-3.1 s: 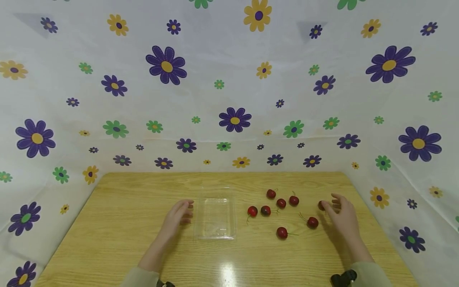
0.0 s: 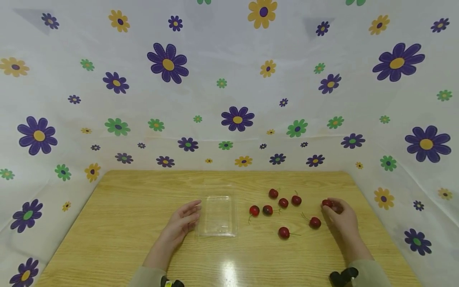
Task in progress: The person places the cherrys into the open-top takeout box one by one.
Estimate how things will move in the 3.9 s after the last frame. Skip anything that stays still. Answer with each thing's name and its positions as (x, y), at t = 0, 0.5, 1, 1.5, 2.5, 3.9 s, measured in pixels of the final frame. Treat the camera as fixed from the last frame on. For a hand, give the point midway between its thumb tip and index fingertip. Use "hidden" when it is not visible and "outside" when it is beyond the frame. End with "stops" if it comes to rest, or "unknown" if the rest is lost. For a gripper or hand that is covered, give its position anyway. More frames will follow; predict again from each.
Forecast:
dark red cherry: (326, 205) (319, 199) (303, 194) (287, 191) (254, 193) (218, 217)
right hand: (324, 201) (316, 195) (302, 190) (286, 188) (254, 190) (220, 215)

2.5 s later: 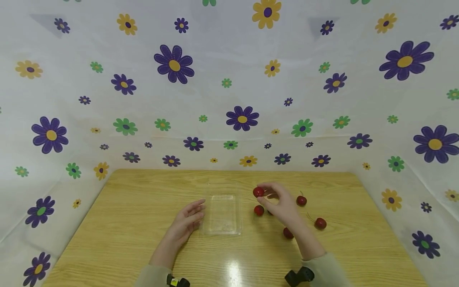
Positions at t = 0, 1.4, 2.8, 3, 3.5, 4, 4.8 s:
dark red cherry: (258, 192) (223, 216) (222, 223) stops
right hand: (258, 190) (224, 214) (228, 212) (234, 208) (252, 206) (267, 202) (289, 203)

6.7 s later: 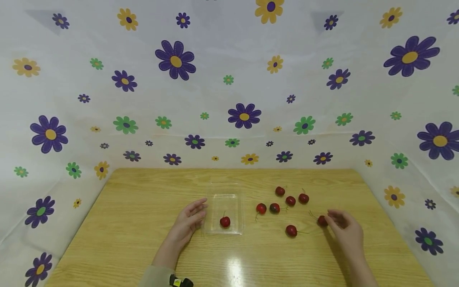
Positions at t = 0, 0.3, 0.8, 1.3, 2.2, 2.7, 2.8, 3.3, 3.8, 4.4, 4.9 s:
dark red cherry: (323, 221) (322, 221) (319, 220) (319, 221) (318, 215) (307, 209) (304, 208) (288, 206) (275, 202) (256, 198) (242, 200)
right hand: (325, 211) (324, 214) (321, 215) (316, 216) (314, 210) (304, 204) (302, 203) (286, 202) (273, 199) (255, 195) (241, 198)

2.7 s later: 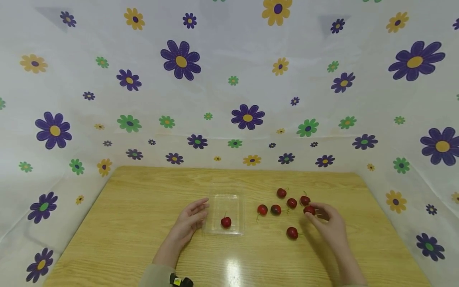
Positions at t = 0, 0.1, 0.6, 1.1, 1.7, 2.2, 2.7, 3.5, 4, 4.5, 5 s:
dark red cherry: (309, 211) (306, 210) (290, 208) (276, 204) (258, 200) (244, 201) (233, 208) (230, 216) (234, 218) stops
right hand: (306, 206) (304, 205) (288, 203) (274, 200) (257, 196) (243, 199) (233, 206) (228, 214) (229, 212) (234, 208) (248, 201)

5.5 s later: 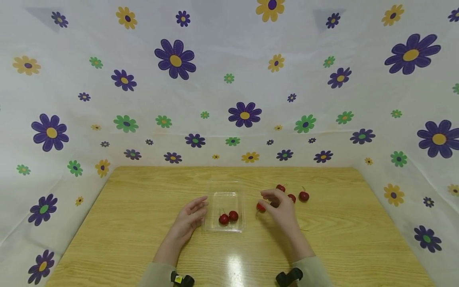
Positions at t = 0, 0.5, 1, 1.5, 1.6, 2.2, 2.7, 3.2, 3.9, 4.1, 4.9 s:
right hand: (261, 195) (276, 193) (289, 192) (302, 191) (303, 191) (307, 192) (306, 193) (304, 193) (304, 193) (304, 193) (297, 192)

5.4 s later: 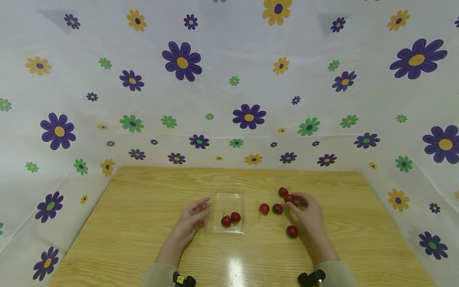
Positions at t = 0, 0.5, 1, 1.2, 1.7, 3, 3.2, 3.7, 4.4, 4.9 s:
dark red cherry: (289, 199) (280, 196) (269, 196) (265, 197) (253, 200) (230, 212) (230, 213) (230, 215) (233, 225) (233, 225)
right hand: (289, 196) (281, 194) (270, 195) (265, 196) (254, 198) (232, 210) (232, 211) (232, 212) (233, 209) (238, 207)

